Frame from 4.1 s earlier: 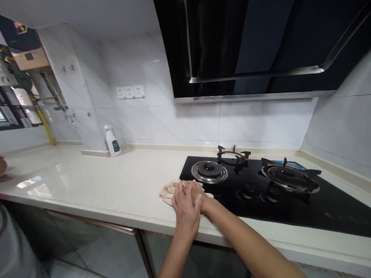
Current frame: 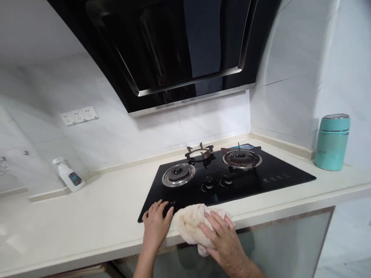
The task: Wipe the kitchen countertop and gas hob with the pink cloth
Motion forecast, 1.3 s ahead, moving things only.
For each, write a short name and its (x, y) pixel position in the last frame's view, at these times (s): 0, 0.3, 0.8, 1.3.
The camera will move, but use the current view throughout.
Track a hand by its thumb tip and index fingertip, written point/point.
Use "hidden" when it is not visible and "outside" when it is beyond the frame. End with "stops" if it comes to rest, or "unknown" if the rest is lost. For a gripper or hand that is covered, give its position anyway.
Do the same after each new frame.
pink cloth: (199, 225) (235, 217) (289, 201) (258, 207)
right hand: (202, 244)/(200, 226) (242, 230)/(240, 216) (294, 211)/(294, 192) (256, 217)/(262, 201)

